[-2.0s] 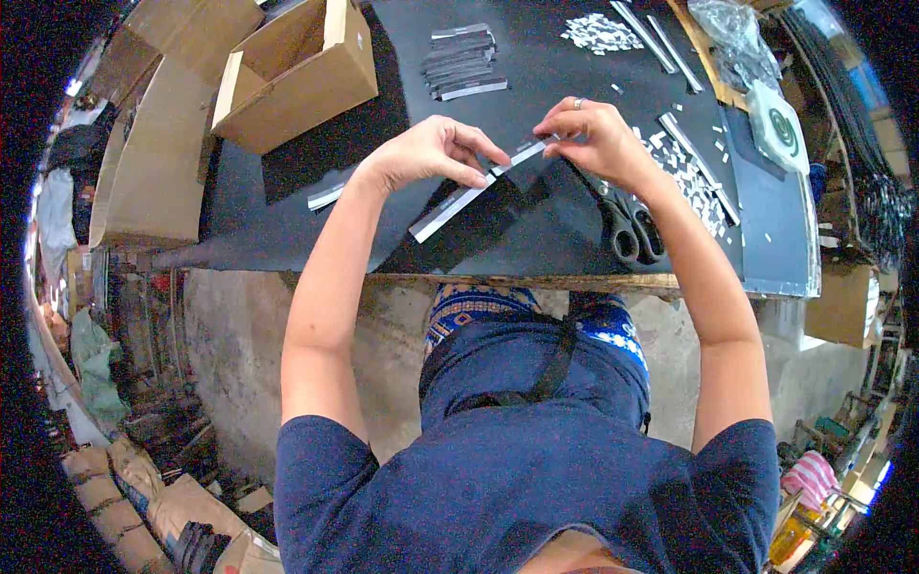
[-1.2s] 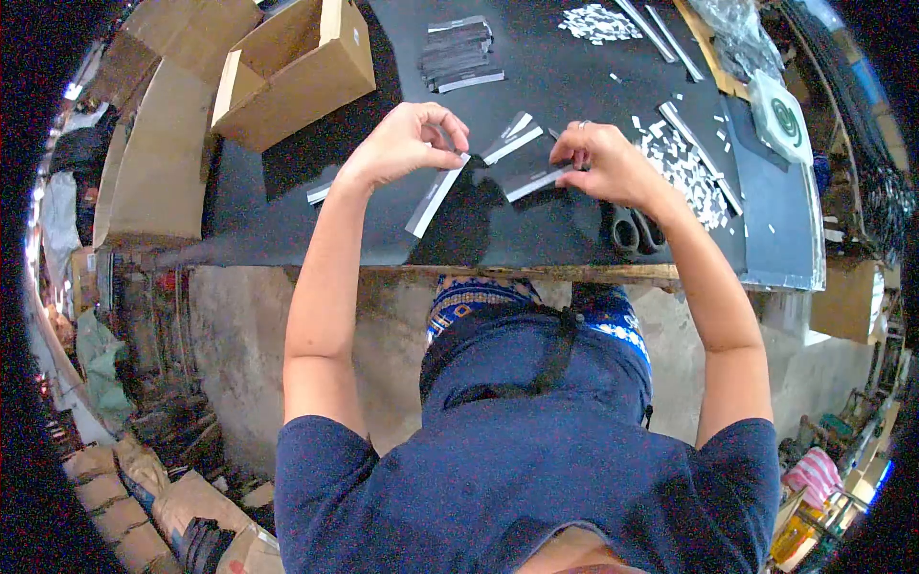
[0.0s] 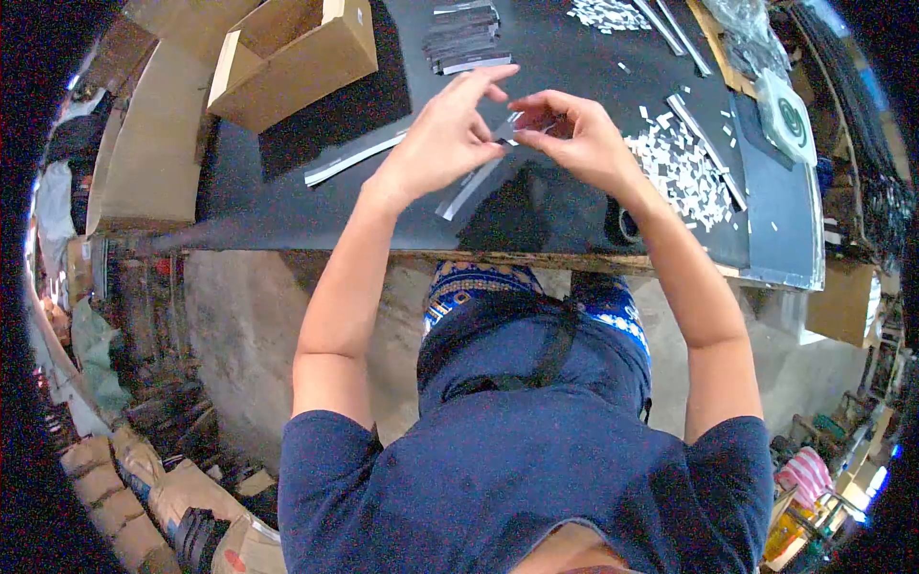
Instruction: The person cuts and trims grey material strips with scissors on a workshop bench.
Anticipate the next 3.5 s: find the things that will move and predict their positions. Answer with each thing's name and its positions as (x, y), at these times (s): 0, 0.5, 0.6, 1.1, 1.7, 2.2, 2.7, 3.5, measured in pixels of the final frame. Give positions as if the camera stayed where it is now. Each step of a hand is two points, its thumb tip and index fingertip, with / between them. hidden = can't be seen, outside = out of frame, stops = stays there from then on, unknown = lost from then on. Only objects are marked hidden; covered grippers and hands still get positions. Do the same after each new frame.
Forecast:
long grey strip with white edge: (471, 182) (506, 186) (523, 176) (530, 191) stops
short grey strip: hidden hidden hidden hidden hidden hidden (517, 149) (527, 221)
left hand: (493, 148)/(514, 74) (532, 170)/(559, 112) (521, 181)/(537, 142) (495, 198)/(500, 187) stops
right hand: (526, 136)/(519, 116) (553, 170)/(542, 134) (562, 171)/(558, 139) (583, 184)/(572, 172) (559, 149)/(554, 134) (517, 143)/(518, 126) (527, 144)/(522, 133) (551, 227)/(548, 218)

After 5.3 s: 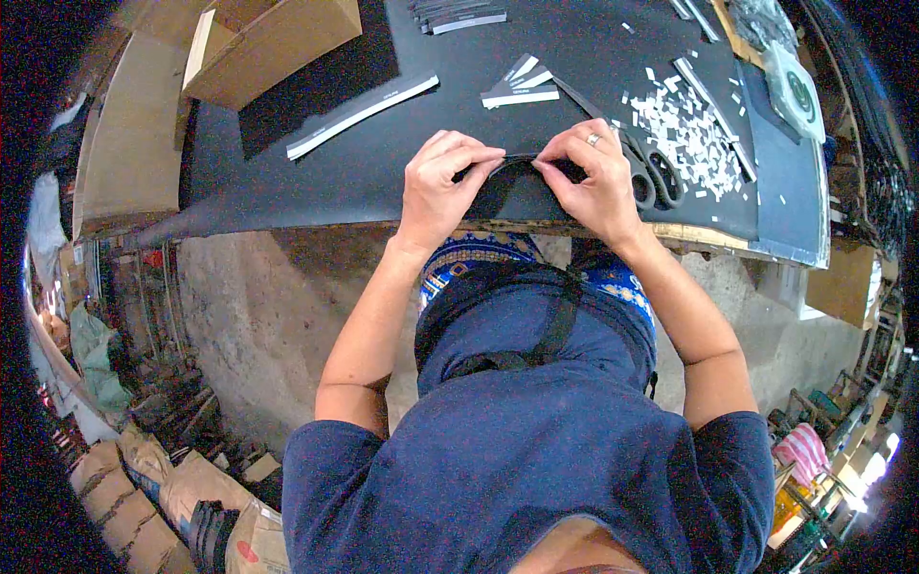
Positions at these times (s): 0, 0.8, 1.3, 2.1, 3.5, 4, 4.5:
long grey strip with white edge: (520, 156) (518, 156) (517, 157) (552, 169) (591, 140) (629, 137) (644, 149)
short grey strip: (528, 158) (527, 156) (526, 156) (560, 164) hidden hidden hidden
black-handled scissors: (629, 149) (629, 149) (629, 149) (629, 149) (722, 180) (745, 245) (739, 229)
left hand: (492, 163)/(498, 151) (491, 161)/(498, 151) (491, 162)/(496, 151) (529, 180)/(532, 164) (592, 126)/(596, 130) (635, 123)/(636, 130) (654, 135)/(651, 143)
right hand: (542, 167)/(550, 160) (544, 164)/(549, 157) (545, 159)/(541, 150) (574, 155)/(571, 133) (692, 196)/(680, 154) (685, 260)/(684, 234) (669, 240)/(672, 226)

